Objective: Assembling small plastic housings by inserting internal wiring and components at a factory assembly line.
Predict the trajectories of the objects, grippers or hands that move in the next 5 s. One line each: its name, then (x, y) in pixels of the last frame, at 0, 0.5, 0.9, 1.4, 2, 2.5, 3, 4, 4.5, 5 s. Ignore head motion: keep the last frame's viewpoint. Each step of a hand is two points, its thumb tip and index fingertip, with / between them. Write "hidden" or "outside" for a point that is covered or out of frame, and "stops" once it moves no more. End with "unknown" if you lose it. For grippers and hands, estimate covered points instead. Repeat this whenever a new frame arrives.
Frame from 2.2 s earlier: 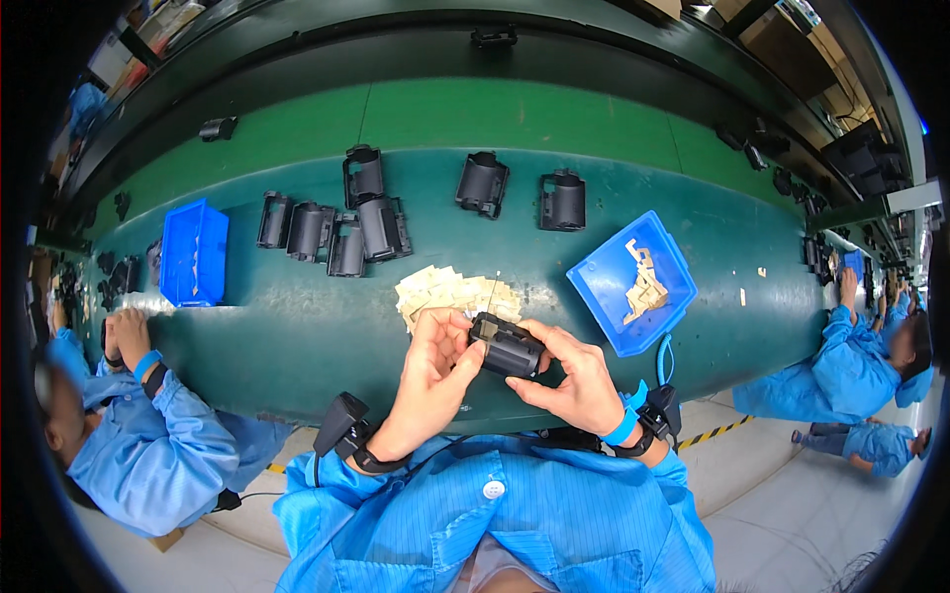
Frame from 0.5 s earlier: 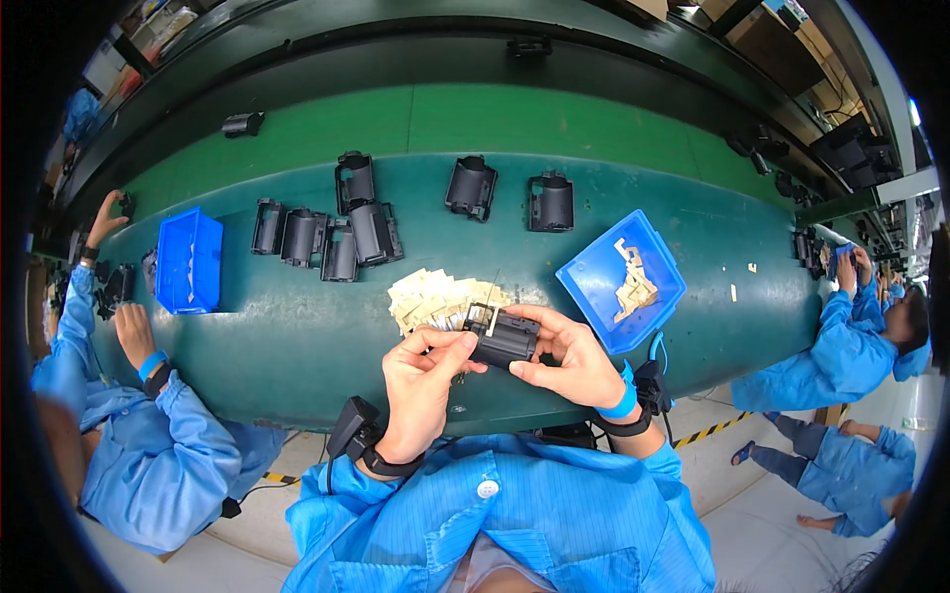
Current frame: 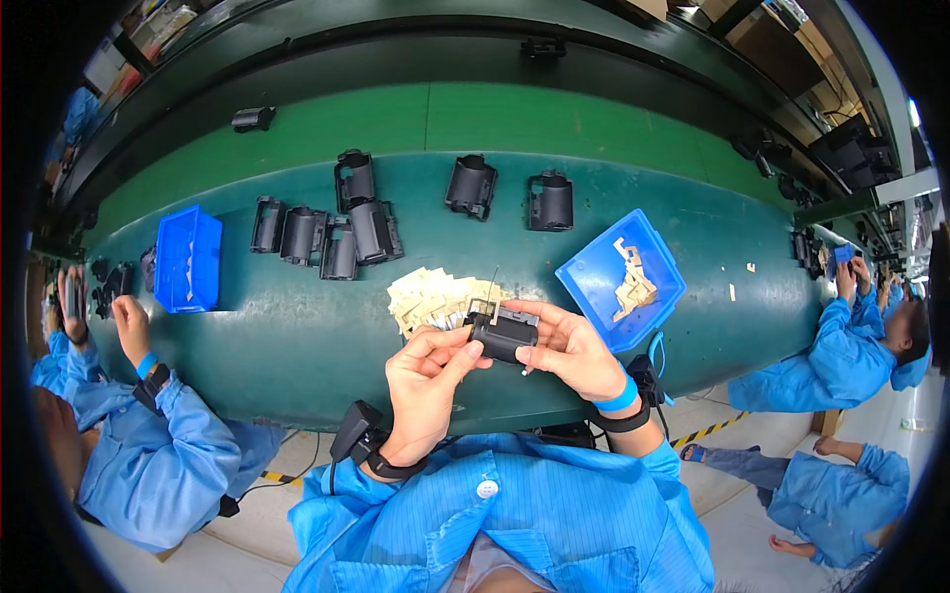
black plastic housing: (503, 332) (493, 331) (502, 297) (626, 138) stops
flexible circuit strip with thin wire: hidden hidden hidden (472, 333) (492, 307) (487, 315) (481, 310) (490, 336) (501, 339) (497, 355)
left hand: (471, 345)/(470, 334) (463, 344)/(460, 344) (479, 289)/(474, 262) (436, 211)/(436, 191) (461, 335)/(461, 311) (469, 312)/(473, 290) (456, 315)/(455, 298) (486, 348)/(489, 334) (484, 358)/(483, 341) (486, 393)/(497, 371)
right hand: (520, 357)/(506, 305) (507, 365)/(507, 297) (504, 345)/(524, 264) (492, 333)/(496, 321) (520, 300)/(505, 294) (504, 318)/(496, 310) (513, 312)/(508, 304) (503, 344)/(505, 327) (539, 319)/(542, 311) (510, 363)/(511, 356)

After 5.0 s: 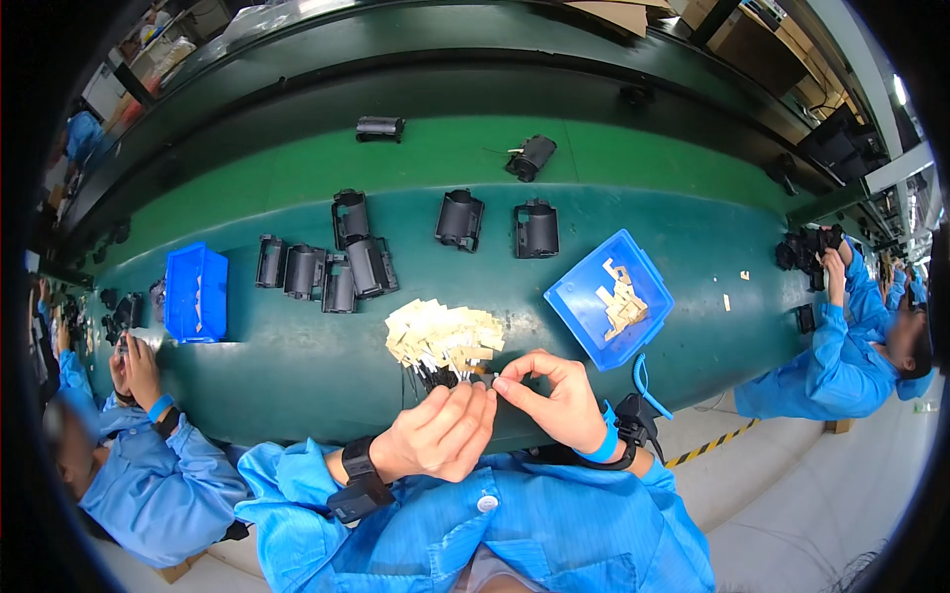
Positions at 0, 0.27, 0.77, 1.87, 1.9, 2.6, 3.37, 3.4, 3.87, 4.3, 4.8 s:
black plastic housing: (459, 219) (459, 219) (498, 305) (465, 352) (465, 352) (466, 351) (467, 353) (468, 353) (480, 362) stops
flexible circuit strip with thin wire: (487, 380) (519, 355) (530, 370) (484, 374) (484, 374) (482, 371) (479, 378) stops
left hand: (478, 416)/(486, 394) (455, 302)/(467, 283) (474, 339)/(464, 325) (483, 395)/(466, 338) (483, 395)/(466, 338) (485, 388)/(467, 336) (480, 389)/(468, 342) (479, 389)/(468, 342) (487, 396)/(480, 348) stops
right hand: (500, 386)/(502, 380) (529, 362)/(528, 360) (536, 366)/(524, 364) (499, 380)/(502, 378) (499, 380)/(503, 377) (496, 379)/(499, 376) (493, 387)/(500, 379) (493, 389)/(501, 378) (507, 371)/(516, 362) stops

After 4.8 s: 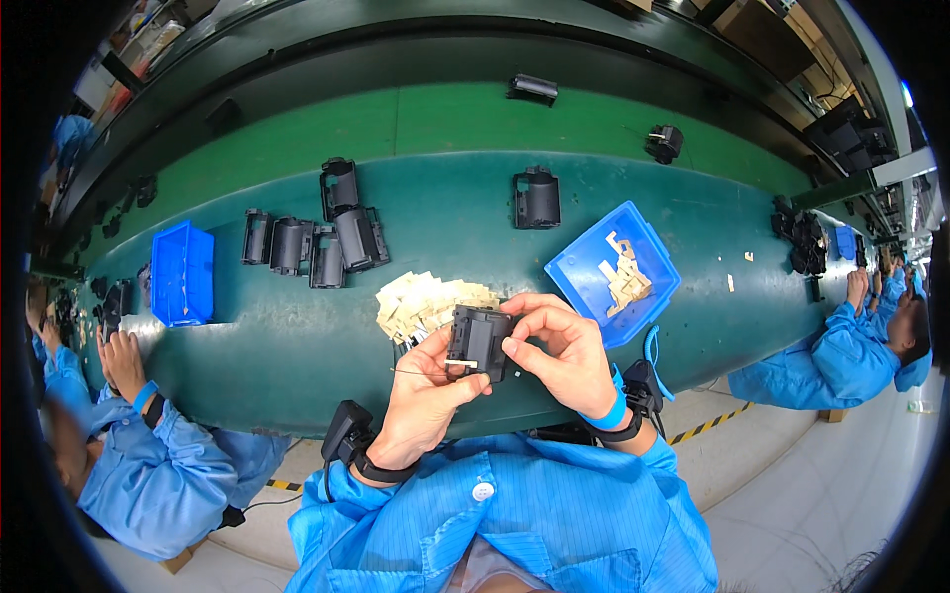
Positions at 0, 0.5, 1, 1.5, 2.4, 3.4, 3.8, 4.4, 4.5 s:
black plastic housing: (479, 342) (479, 342) (477, 345) (486, 366) (477, 334) (481, 342) (480, 349) (486, 329) (480, 329)
flexible circuit strip with thin wire: (475, 363) (474, 365) (472, 366) (468, 381) (488, 339) (482, 347) (493, 362) (482, 349) (475, 352)
left hand: (487, 382)/(480, 328) (486, 380)/(479, 326) (485, 380)/(478, 327) (470, 400)/(485, 350) (477, 353)/(481, 321) (477, 360)/(482, 337) (470, 348)/(481, 343) (486, 371)/(469, 338) (484, 367)/(444, 325)
right hand: (508, 346)/(512, 343) (507, 347)/(510, 341) (501, 353)/(511, 338) (499, 357)/(492, 311) (506, 345)/(507, 325) (503, 353)/(503, 347) (546, 363)/(541, 359) (498, 371)/(504, 311) (494, 373)/(496, 319)

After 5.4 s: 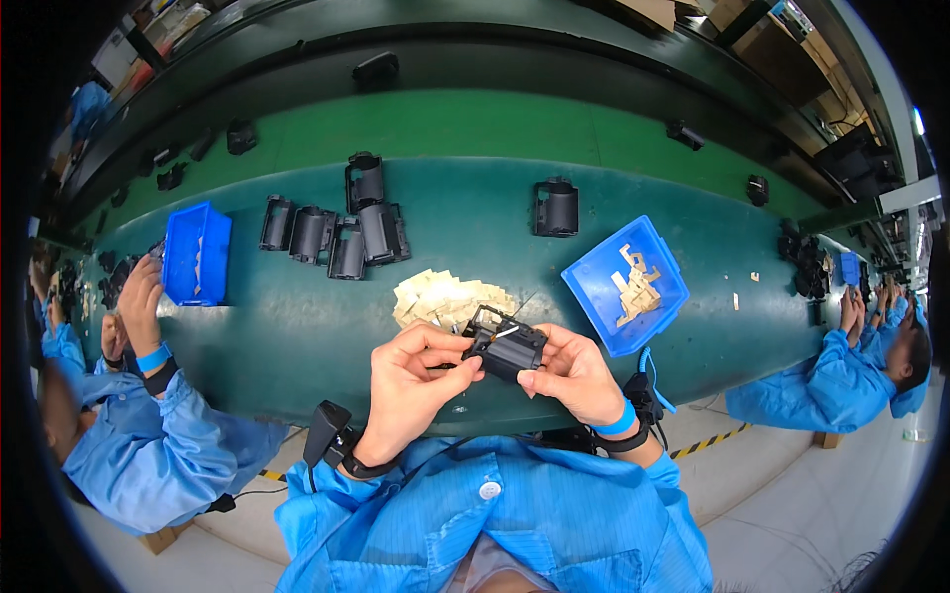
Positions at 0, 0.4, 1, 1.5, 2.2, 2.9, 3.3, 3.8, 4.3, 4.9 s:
flexible circuit strip with thin wire: (496, 338) (508, 342) (499, 330) (490, 335) (480, 348) (482, 352) (494, 342) (494, 336) (494, 337) (489, 344)
left hand: (473, 360)/(470, 346) (482, 362)/(475, 349) (476, 359)/(470, 346) (469, 359)/(463, 340) (470, 357)/(459, 354) (471, 357)/(458, 355) (461, 347)/(460, 333) (472, 337)/(461, 329) (479, 351)/(464, 333) (480, 349)/(463, 336)
right hand: (521, 380)/(510, 335) (516, 372)/(533, 295) (511, 340)/(549, 281) (506, 377)/(513, 310) (503, 382)/(511, 316) (500, 384)/(511, 324) (510, 382)/(518, 314) (507, 374)/(518, 312) (511, 374)/(521, 310) (508, 379)/(514, 314)

